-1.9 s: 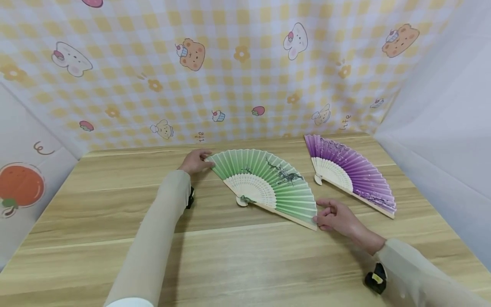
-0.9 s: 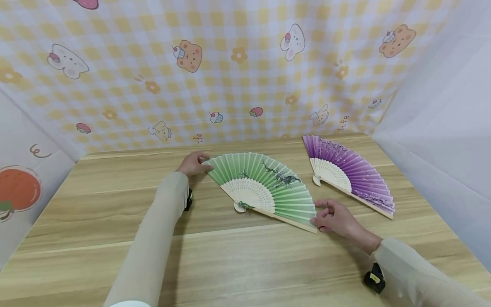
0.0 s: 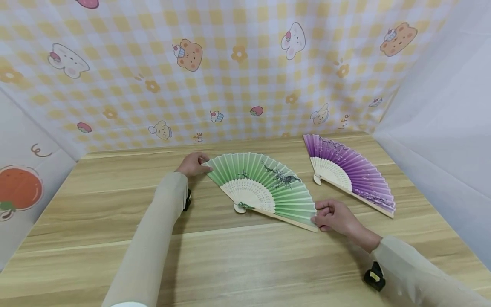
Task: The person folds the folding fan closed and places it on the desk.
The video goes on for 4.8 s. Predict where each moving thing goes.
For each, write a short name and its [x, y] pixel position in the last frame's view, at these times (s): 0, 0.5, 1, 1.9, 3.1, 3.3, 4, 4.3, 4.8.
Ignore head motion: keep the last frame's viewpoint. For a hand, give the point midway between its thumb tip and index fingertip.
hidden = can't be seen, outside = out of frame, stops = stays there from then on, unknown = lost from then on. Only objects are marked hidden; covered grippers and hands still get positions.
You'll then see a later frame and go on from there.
left hand: [206, 165] [206, 166] [206, 167] [203, 168] [202, 172] [202, 173] [200, 175] stops

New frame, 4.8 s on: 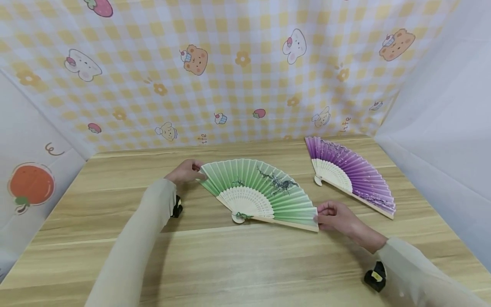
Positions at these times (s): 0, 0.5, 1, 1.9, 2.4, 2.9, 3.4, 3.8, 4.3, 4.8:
left hand: [202, 176] [200, 176] [198, 175] [195, 176] [193, 179] [190, 180] [189, 182] [187, 184] [185, 184] [184, 183]
right hand: [314, 217] [314, 215] [315, 212] [313, 213] [314, 216] [314, 220] [313, 222] [313, 220] [314, 214] [315, 207]

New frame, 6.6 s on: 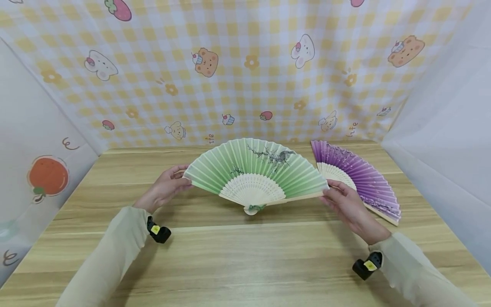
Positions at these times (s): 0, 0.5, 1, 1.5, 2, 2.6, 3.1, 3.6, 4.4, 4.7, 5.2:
green folding fan: [253, 173] [253, 171] [254, 170] [254, 165] [256, 165] [251, 164] [252, 162] [253, 163] [254, 170] [254, 173] [255, 175]
right hand: [323, 187] [323, 185] [324, 182] [324, 180] [325, 178] [320, 175] [321, 173] [322, 170] [320, 173] stops

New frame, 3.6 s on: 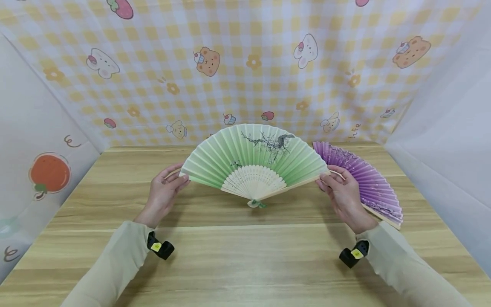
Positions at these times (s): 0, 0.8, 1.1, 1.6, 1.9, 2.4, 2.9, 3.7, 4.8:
green folding fan: [254, 163] [255, 171] [255, 173] [255, 175] [256, 176] [257, 179] [257, 180] [257, 183] [257, 186]
left hand: [181, 170] [184, 172] [185, 173] [187, 173] [187, 174] [192, 174] [193, 173] [197, 173] [202, 172]
right hand: [323, 172] [321, 174] [320, 175] [320, 174] [319, 173] [319, 172] [316, 170] [313, 169] [306, 167]

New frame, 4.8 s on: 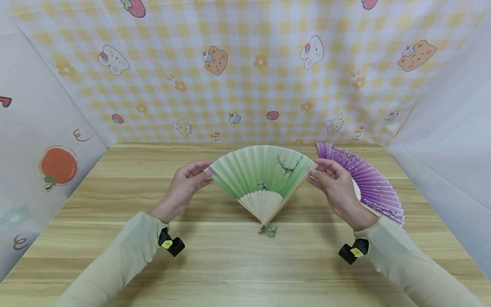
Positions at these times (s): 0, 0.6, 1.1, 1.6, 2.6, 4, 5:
green folding fan: [262, 184] [260, 186] [260, 188] [260, 189] [261, 190] [260, 193] [258, 194]
left hand: [208, 169] [209, 168] [212, 167] [214, 167] [218, 166] [222, 166] [226, 166]
right hand: [311, 166] [307, 167] [305, 167] [302, 165] [297, 164] [290, 165] [285, 166]

